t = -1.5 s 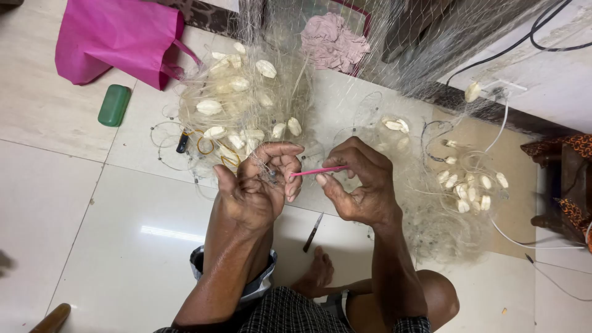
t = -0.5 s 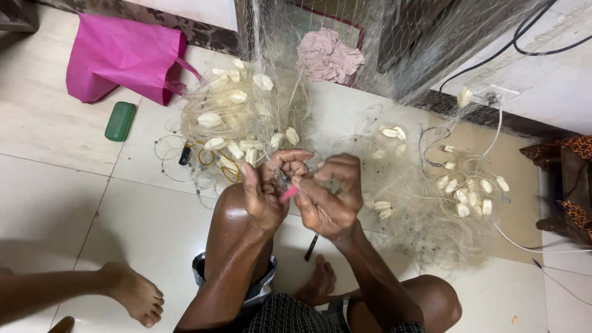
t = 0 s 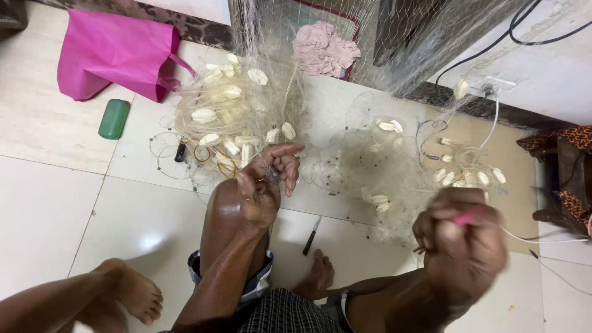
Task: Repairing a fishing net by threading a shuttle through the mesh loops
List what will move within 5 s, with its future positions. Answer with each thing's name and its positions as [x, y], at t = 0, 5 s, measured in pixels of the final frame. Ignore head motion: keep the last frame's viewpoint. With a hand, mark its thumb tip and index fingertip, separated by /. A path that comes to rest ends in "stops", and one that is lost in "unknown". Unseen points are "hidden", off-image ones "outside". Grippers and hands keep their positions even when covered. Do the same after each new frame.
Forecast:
left hand: [239, 175]/[300, 147] [304, 178]/[305, 164]

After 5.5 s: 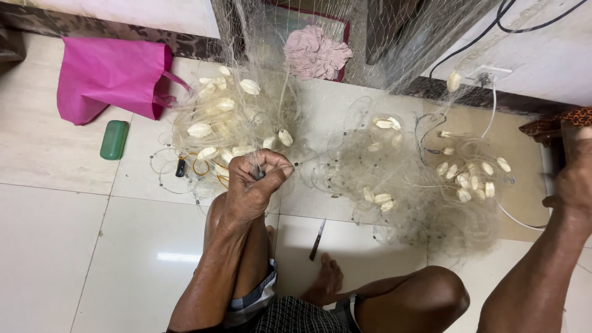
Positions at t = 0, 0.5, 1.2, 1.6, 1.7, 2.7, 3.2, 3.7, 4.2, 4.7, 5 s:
pink netting shuttle: hidden hidden [492, 149] [431, 164] [418, 170] [334, 179] [338, 184] [349, 181] [362, 186] [339, 183] [358, 180]
translucent fishing net with floats: [257, 170] [255, 170] [248, 166] [249, 170] [255, 178] [267, 189] [268, 189] [266, 188] [269, 189] [264, 187] [261, 183]
left hand: [285, 173]/[287, 171] [282, 174]/[285, 170] [261, 159]/[284, 160] [270, 168]/[285, 163] [283, 176]/[289, 167] [297, 189]/[296, 165] [298, 190]/[300, 172] [291, 183]/[299, 181] [305, 192]/[303, 176] [293, 183]/[296, 167] [284, 173]/[295, 175]
right hand: outside/[573, 121] outside/[580, 142] [490, 158]/[467, 148] [430, 169]/[413, 166] [413, 172]/[398, 168] [309, 178]/[308, 177] [318, 177]/[317, 186] [331, 168]/[329, 175] [340, 179]/[339, 187] [326, 167]/[321, 171] [337, 169]/[332, 170]

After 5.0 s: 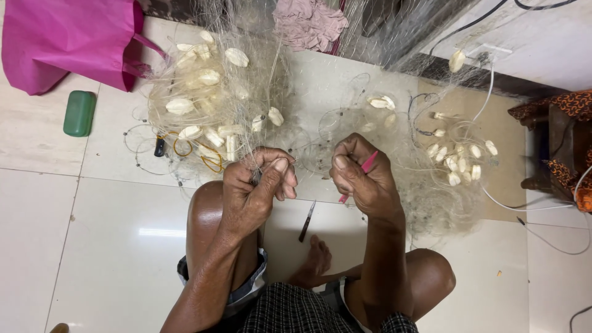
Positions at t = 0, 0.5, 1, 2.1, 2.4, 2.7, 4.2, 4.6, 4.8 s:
pink netting shuttle: [364, 170] [351, 175] [367, 179] [355, 172] [360, 170] [358, 170] [360, 114] [330, 141] [324, 145]
translucent fishing net with floats: [256, 172] [248, 169] [236, 161] [238, 155] [242, 157] [246, 155] [237, 163] [243, 161] [245, 157]
left hand: [282, 162]/[294, 164] [273, 158]/[284, 164] [258, 147]/[270, 150] [241, 145]/[253, 145] [257, 149]/[269, 149] [277, 156]/[281, 143] [269, 149]/[273, 147] [273, 153]/[280, 149] [271, 154]/[280, 148]
right hand: [341, 157]/[334, 158] [313, 181]/[317, 183] [331, 185]/[338, 188] [322, 177]/[329, 181] [323, 173]/[330, 177] [323, 172]/[329, 178] [320, 124]/[314, 130] [284, 173]/[285, 157] [279, 163]/[272, 162]

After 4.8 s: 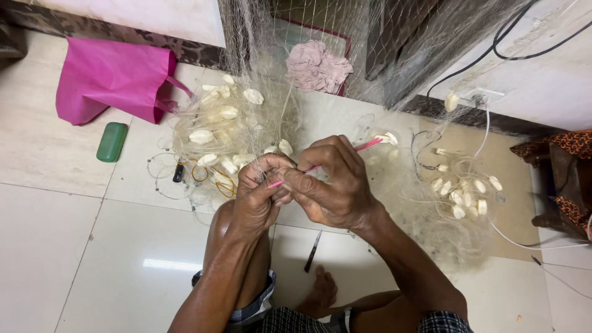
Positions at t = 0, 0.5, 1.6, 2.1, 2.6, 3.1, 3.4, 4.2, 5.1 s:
pink netting shuttle: [327, 162] hidden [359, 294] [331, 282] [299, 294] [299, 287] [353, 219] [318, 172] [309, 171]
left hand: [283, 172]/[291, 168] [278, 165]/[281, 158] [276, 172]/[279, 170] [285, 179]/[288, 170] [289, 184]/[290, 171] [291, 177]/[292, 175] [288, 174]/[288, 172] [294, 177]/[294, 174] [300, 176]/[301, 176]
right hand: [290, 176]/[285, 175] [380, 285]/[369, 266] [374, 255]/[375, 274] [315, 280]/[328, 294] [282, 291]/[302, 305] [281, 285]/[296, 297] [352, 226]/[342, 215] [313, 167]/[315, 166] [297, 165]/[297, 156]

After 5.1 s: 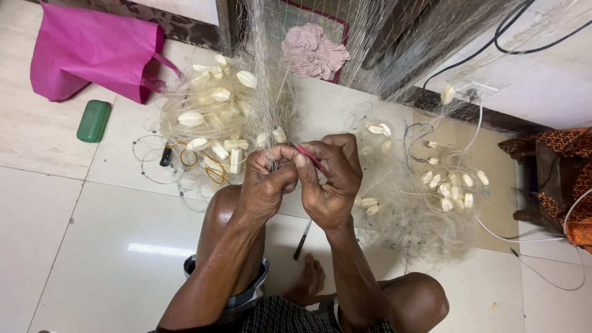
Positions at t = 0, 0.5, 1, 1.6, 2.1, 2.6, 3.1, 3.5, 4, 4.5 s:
pink netting shuttle: [314, 160] [398, 213] [361, 173] [508, 200] [444, 189] [353, 173] [359, 168] [350, 177] [329, 229] [427, 263]
translucent fishing net with floats: [272, 163] [273, 161] [262, 157] [257, 158] [259, 159] [263, 163] stops
left hand: [301, 165]/[302, 165] [301, 166]/[302, 165] [291, 165]/[292, 161] [287, 166]/[287, 164] [293, 163]/[290, 161] [297, 162]/[294, 163] [298, 164]/[294, 163] [298, 163]/[294, 164] [294, 167]/[295, 165] [294, 166]/[293, 165]
right hand: [301, 153]/[302, 144] [438, 246]/[446, 229] [330, 174]/[327, 165] [532, 176]/[536, 186] [393, 173]/[391, 179] [321, 167]/[310, 172] [325, 162]/[313, 172] [316, 180]/[310, 190] [293, 250]/[282, 246] [485, 304]/[474, 289]

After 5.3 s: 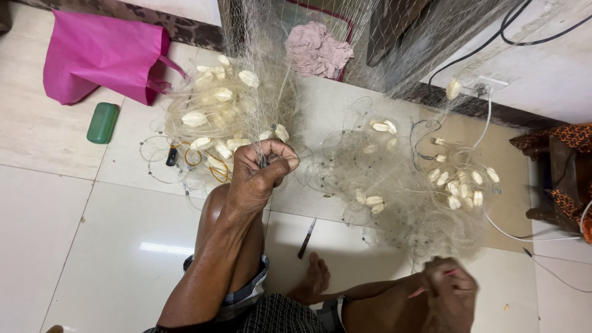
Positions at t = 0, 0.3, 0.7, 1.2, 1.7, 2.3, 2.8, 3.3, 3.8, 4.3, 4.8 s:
pink netting shuttle: [431, 283] [430, 294] hidden hidden hidden hidden hidden [297, 266] [298, 264] [332, 236] [394, 186]
left hand: [291, 165]/[292, 163] [288, 164]/[289, 161] [284, 162]/[286, 159] [289, 164]/[293, 160] [291, 165]/[295, 160] [296, 169]/[296, 147] [301, 171]/[301, 157] [298, 172]/[300, 159] [296, 168]/[297, 157] [288, 156]/[290, 157] [302, 159]/[302, 158]
right hand: [434, 275]/[434, 280] [469, 258]/[460, 272] [339, 247]/[347, 256] [270, 260]/[277, 261] [272, 262]/[278, 265] [287, 269]/[298, 275] [288, 269]/[299, 275] [287, 267]/[302, 273] [287, 266]/[303, 272] [306, 249]/[305, 249] [394, 186]/[383, 162]

